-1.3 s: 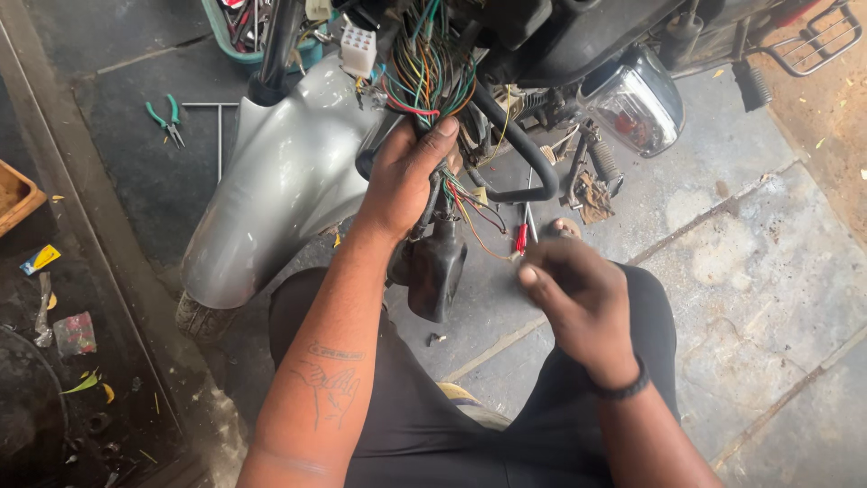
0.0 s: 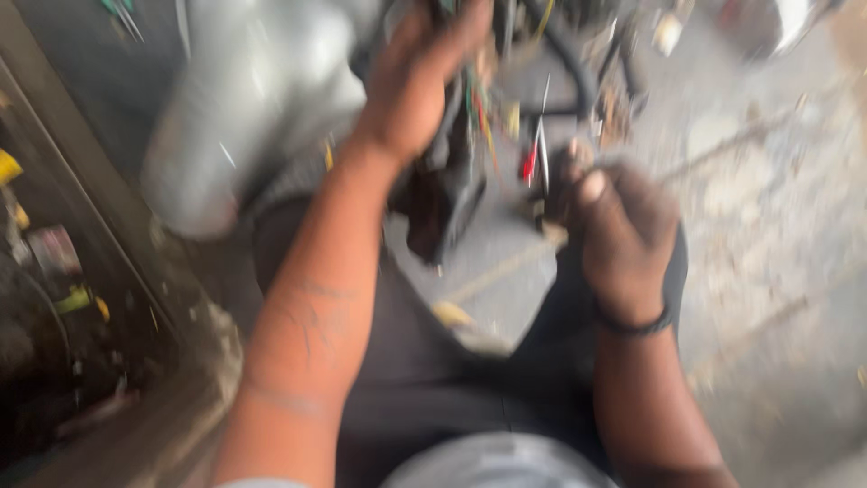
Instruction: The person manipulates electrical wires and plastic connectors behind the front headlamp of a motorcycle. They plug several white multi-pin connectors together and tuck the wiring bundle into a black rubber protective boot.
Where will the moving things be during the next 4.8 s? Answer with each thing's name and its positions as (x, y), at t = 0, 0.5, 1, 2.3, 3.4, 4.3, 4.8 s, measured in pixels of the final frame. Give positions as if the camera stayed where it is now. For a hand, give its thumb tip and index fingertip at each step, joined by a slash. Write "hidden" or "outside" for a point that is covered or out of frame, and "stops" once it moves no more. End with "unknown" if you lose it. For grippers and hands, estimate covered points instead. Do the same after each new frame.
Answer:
wiring bundle with black rubber boot: (447, 115) (439, 108) (432, 101) (399, 30) (445, 80) (470, 39) (497, 32)
small metal bolt: hidden hidden hidden hidden (446, 222) (563, 198) (617, 200)
right hand: (592, 180)/(574, 191) (535, 222)/(540, 229) (450, 266)/(446, 255) (447, 260)/(443, 249) (451, 214)/(445, 207) (571, 225)/(549, 184) (609, 211)/(635, 153)

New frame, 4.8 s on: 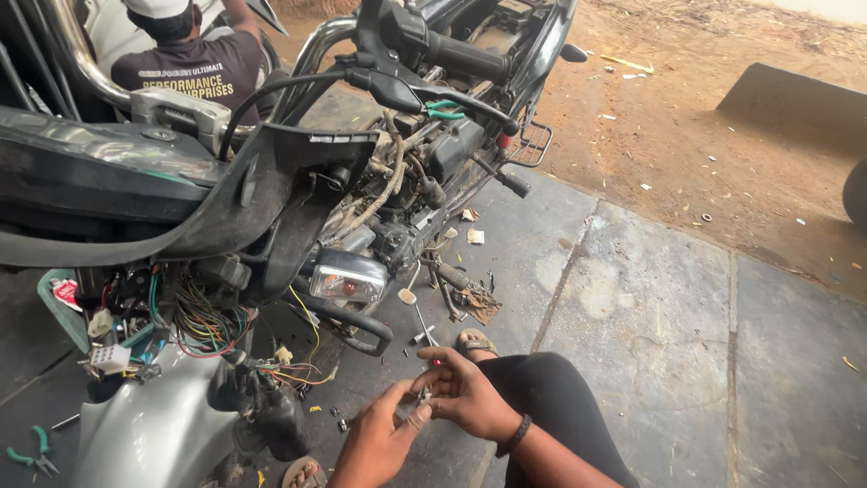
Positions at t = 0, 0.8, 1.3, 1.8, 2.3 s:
wiring bundle with black rubber boot: (247, 373) (247, 373) (247, 373) (247, 373) (279, 380)
small metal bolt: (424, 396) (445, 373) (162, 227) hidden hidden
left hand: (425, 404)/(402, 371) (395, 428)/(398, 421) (415, 460)/(410, 428) (322, 391)/(316, 399) (282, 381)/(280, 395)
right hand: (424, 407)/(417, 356) (451, 380)/(447, 373) (119, 224)/(115, 213) (318, 296)/(309, 290) (256, 263)/(235, 236)

